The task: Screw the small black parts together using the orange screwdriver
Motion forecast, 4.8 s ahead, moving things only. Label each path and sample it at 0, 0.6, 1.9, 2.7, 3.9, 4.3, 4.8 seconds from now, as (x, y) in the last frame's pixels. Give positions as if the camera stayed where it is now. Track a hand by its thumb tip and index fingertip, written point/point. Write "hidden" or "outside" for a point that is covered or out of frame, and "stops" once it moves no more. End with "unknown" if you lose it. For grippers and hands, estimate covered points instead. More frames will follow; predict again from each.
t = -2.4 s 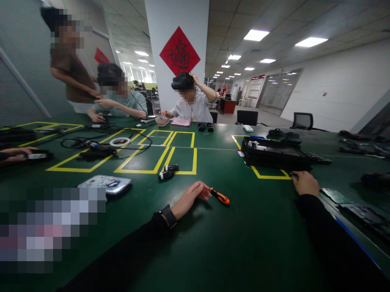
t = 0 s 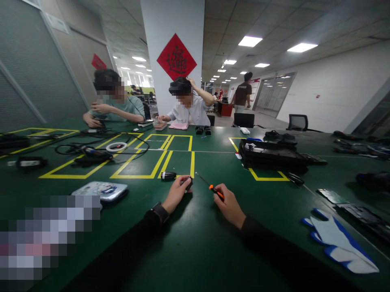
left hand: (191, 179)/(191, 177) (191, 177)/(195, 176) (193, 182)/(194, 181) (196, 186)/(195, 183) stops

